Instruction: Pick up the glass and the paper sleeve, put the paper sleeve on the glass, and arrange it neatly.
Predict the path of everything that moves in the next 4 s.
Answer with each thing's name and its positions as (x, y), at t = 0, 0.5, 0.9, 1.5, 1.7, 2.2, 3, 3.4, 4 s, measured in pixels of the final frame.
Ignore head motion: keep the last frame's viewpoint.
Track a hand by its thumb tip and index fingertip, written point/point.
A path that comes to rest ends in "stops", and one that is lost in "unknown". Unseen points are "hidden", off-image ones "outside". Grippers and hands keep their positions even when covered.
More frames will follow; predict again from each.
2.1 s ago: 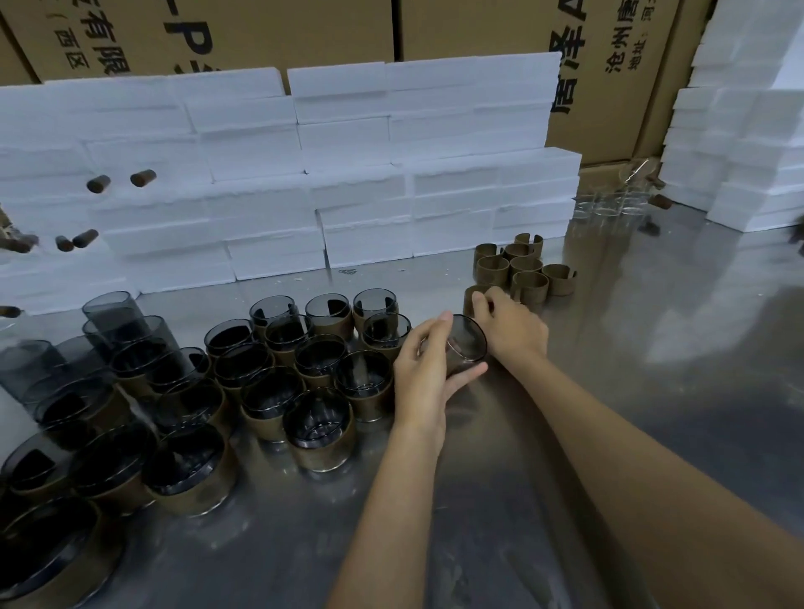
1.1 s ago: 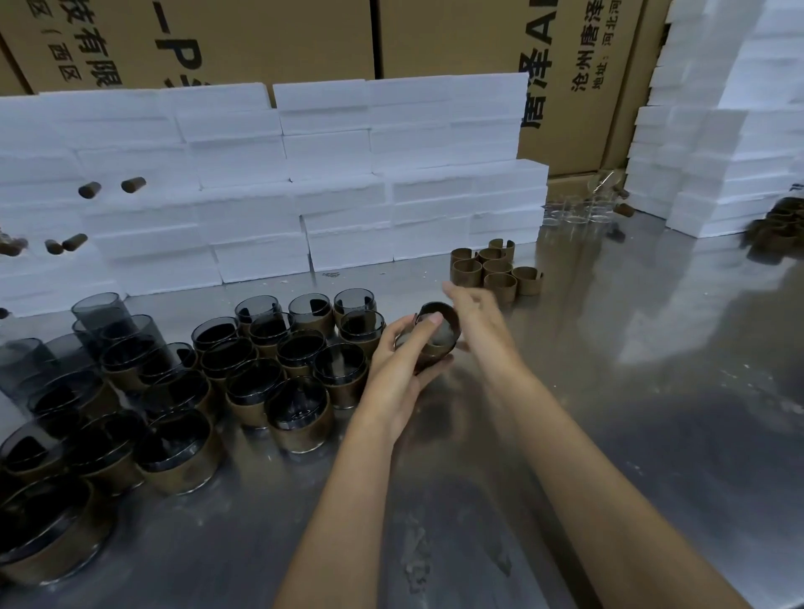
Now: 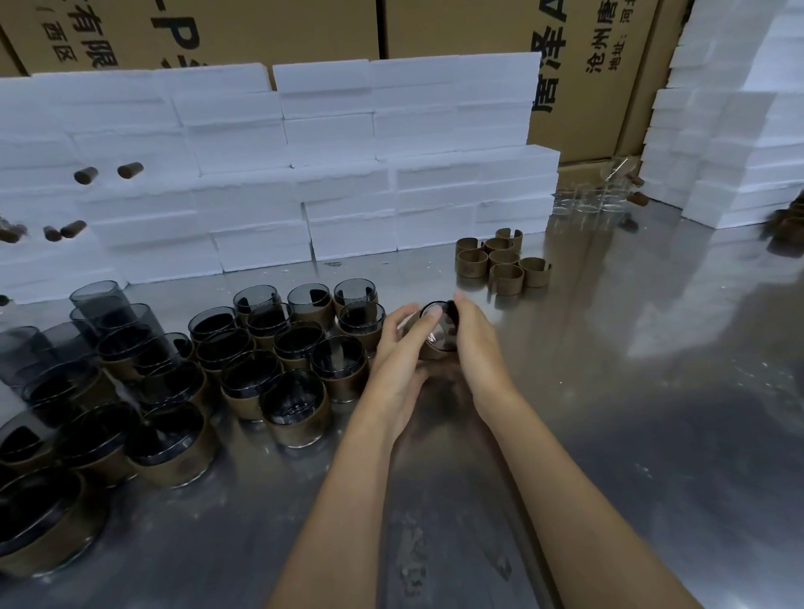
smoked glass cup: (435, 329) (429, 355) (437, 371) (447, 383) (460, 366) (426, 306) (436, 337) (425, 350) (371, 360)
brown paper sleeve: (440, 339) (430, 375) (437, 384) (447, 378) (460, 358) (426, 309) (436, 351) (428, 361) (369, 377)
left hand: (439, 312)/(430, 306) (402, 304)/(423, 322) (428, 317)/(423, 343) (428, 308)/(411, 352) (462, 302)/(458, 333) (400, 296)/(431, 301) (414, 307)/(406, 283) (408, 323)/(419, 291) (162, 256)/(195, 242)
right hand: (455, 299)/(432, 315) (437, 319)/(430, 323) (438, 314)/(454, 331) (437, 312)/(465, 338) (467, 292)/(483, 327) (416, 316)/(415, 306) (406, 357)/(444, 322) (402, 365)/(420, 316) (381, 337)/(398, 308)

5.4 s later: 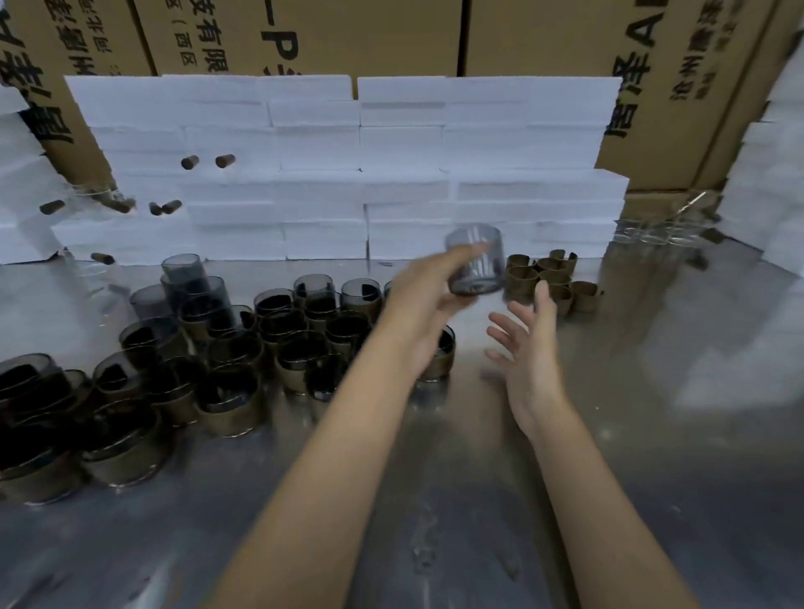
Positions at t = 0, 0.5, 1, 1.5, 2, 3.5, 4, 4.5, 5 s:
smoked glass cup: (475, 259) (513, 320) (491, 318) (496, 320) (491, 316) (507, 322) (501, 317) (482, 325) (479, 318)
left hand: (479, 255)/(477, 258) (485, 309)/(497, 301) (520, 293)/(513, 318) (488, 298)/(479, 306) (486, 283)/(514, 308) (487, 299)/(497, 306) (515, 322)/(497, 299) (474, 291)/(469, 308) (453, 319)/(475, 316)
right hand: (534, 285)/(499, 301) (545, 288)/(493, 309) (511, 290)/(498, 309) (524, 299)/(488, 318) (478, 293)/(477, 306) (544, 299)/(511, 298) (529, 303)/(491, 311) (502, 307)/(483, 297) (506, 292)/(482, 312)

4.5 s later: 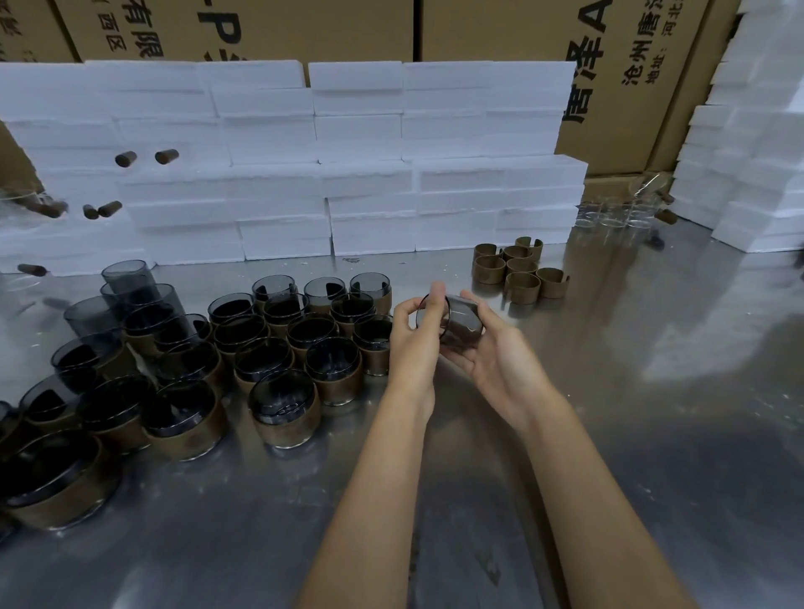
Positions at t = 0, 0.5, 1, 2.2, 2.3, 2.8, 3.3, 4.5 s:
smoked glass cup: (452, 320) (449, 313) (463, 315) (453, 349) (449, 357) (431, 362) (435, 366) (432, 403)
brown paper sleeve: (523, 288) (523, 288) (523, 288) (481, 327) (471, 336) (442, 354) (440, 372) (432, 396)
left hand: (442, 285)/(439, 303) (423, 315)/(446, 311) (448, 292)/(451, 295) (454, 317)/(462, 321) (451, 331)/(459, 335) (436, 356)/(436, 335) (446, 373)/(444, 345) (410, 328)/(404, 371)
right hand: (472, 300)/(453, 290) (474, 284)/(451, 306) (493, 305)/(475, 320) (446, 327)/(461, 321) (437, 340)/(452, 329) (433, 299)/(428, 321) (466, 309)/(431, 356) (415, 344)/(444, 363)

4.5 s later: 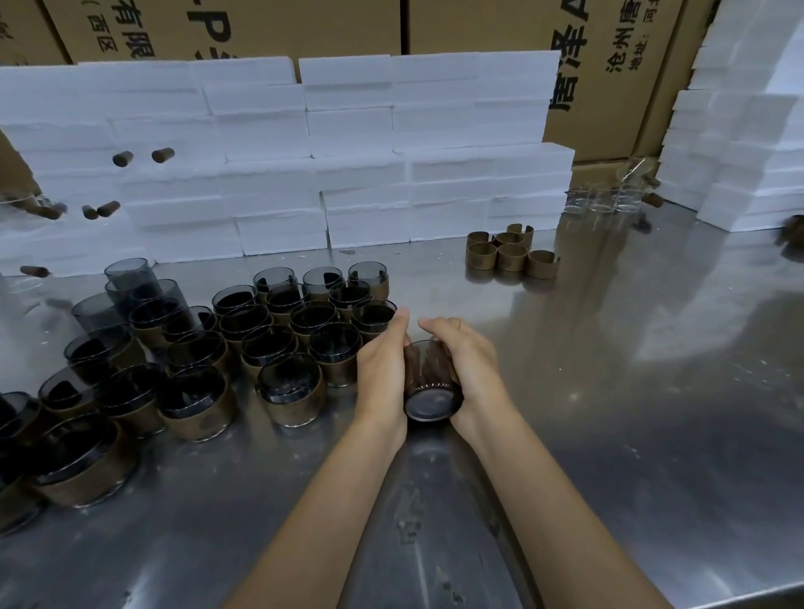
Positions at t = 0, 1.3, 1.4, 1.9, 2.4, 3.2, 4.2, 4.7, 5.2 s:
smoked glass cup: (431, 379) (432, 322) (437, 327) (410, 344) (354, 321) stops
brown paper sleeve: (431, 373) (434, 336) (438, 343) (408, 358) (359, 338) stops
smoked glass cup: (156, 300) (156, 300) (156, 300) (156, 300) (157, 295) (281, 240) (447, 338) (452, 324) (433, 324)
left hand: (407, 310)/(403, 349) (394, 316)/(416, 304) (397, 316)/(411, 301) (356, 302)/(377, 278) (179, 281)/(169, 294) (259, 219)/(268, 229) (450, 316)/(443, 319) (430, 309)/(433, 319) (405, 314)/(413, 309)
right hand: (413, 324)/(441, 341) (405, 333)/(440, 300) (413, 339)/(448, 310) (401, 320)/(428, 304) (430, 304)/(432, 311) (443, 302)/(437, 314) (465, 288)/(454, 312) (434, 301)/(422, 318) (458, 309)/(438, 322)

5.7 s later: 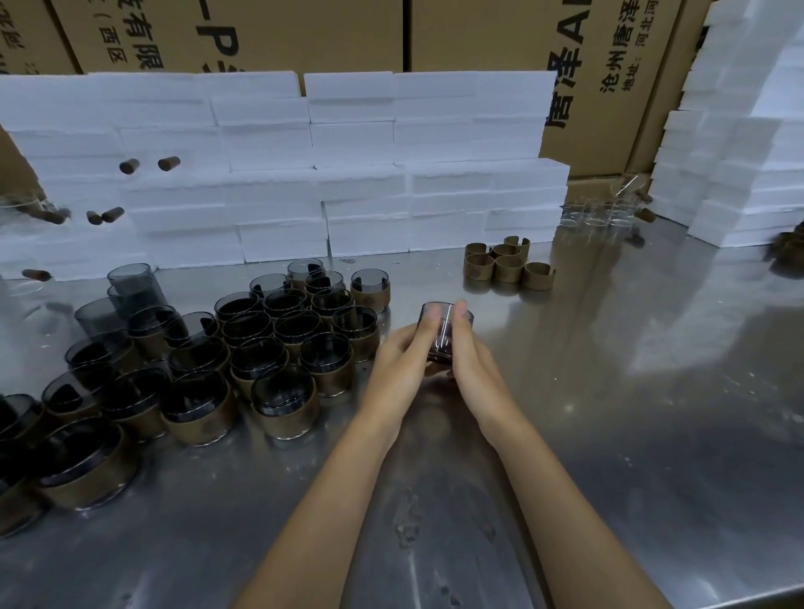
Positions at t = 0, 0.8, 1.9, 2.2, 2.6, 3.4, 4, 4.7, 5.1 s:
smoked glass cup: (445, 331) (441, 335) (435, 325) (423, 337) (441, 328) (430, 302) (432, 304) (424, 340) (417, 337)
brown paper sleeve: (538, 275) (538, 275) (538, 275) (538, 275) (538, 275) (532, 272) (464, 287) (438, 324) (431, 332)
left hand: (438, 306)/(467, 325) (421, 306)/(454, 320) (452, 332)/(424, 303) (410, 307)/(408, 315) (442, 321)/(428, 304) (433, 296)/(425, 290) (426, 280)/(435, 290) (437, 325)/(430, 317) (438, 327)/(428, 312)
right hand: (455, 300)/(418, 321) (433, 309)/(417, 319) (464, 310)/(425, 326) (442, 318)/(412, 335) (458, 309)/(446, 310) (525, 282)/(537, 265) (480, 277)/(488, 297) (434, 283)/(439, 294) (441, 284)/(408, 321)

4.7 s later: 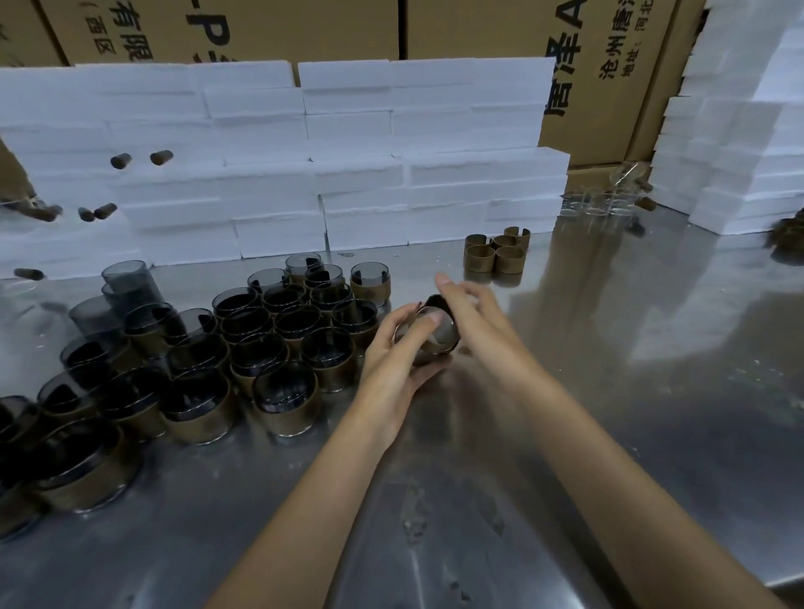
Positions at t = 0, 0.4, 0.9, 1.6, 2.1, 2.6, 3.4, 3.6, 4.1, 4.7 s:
smoked glass cup: (427, 333) (420, 330) (442, 333) (431, 369) (430, 382) (453, 358) (300, 339) (289, 324) (284, 332) (284, 332)
brown paper sleeve: (441, 316) (434, 325) (443, 343) (432, 386) (430, 378) (450, 367) (354, 354) (334, 351) (287, 345) (287, 345)
smoked glass cup: (95, 318) (95, 318) (95, 318) (95, 318) (95, 318) (95, 318) (95, 318) (95, 318) (100, 293) (106, 261)
left hand: (440, 317)/(431, 310) (441, 319)/(430, 305) (437, 312)/(442, 304) (410, 313)/(405, 340) (400, 314)/(387, 343) (479, 367)/(451, 341) (353, 326)/(337, 320) (339, 306)/(322, 300) (135, 281)/(129, 273) (126, 271)/(111, 280)
right hand: (436, 275)/(441, 286) (443, 275)/(409, 314) (463, 284)/(440, 321) (430, 311)/(446, 336) (407, 317)/(431, 344) (485, 288)/(470, 333) (466, 309)/(460, 339) (468, 308)/(462, 339) (460, 309)/(454, 339) (454, 311)/(450, 341)

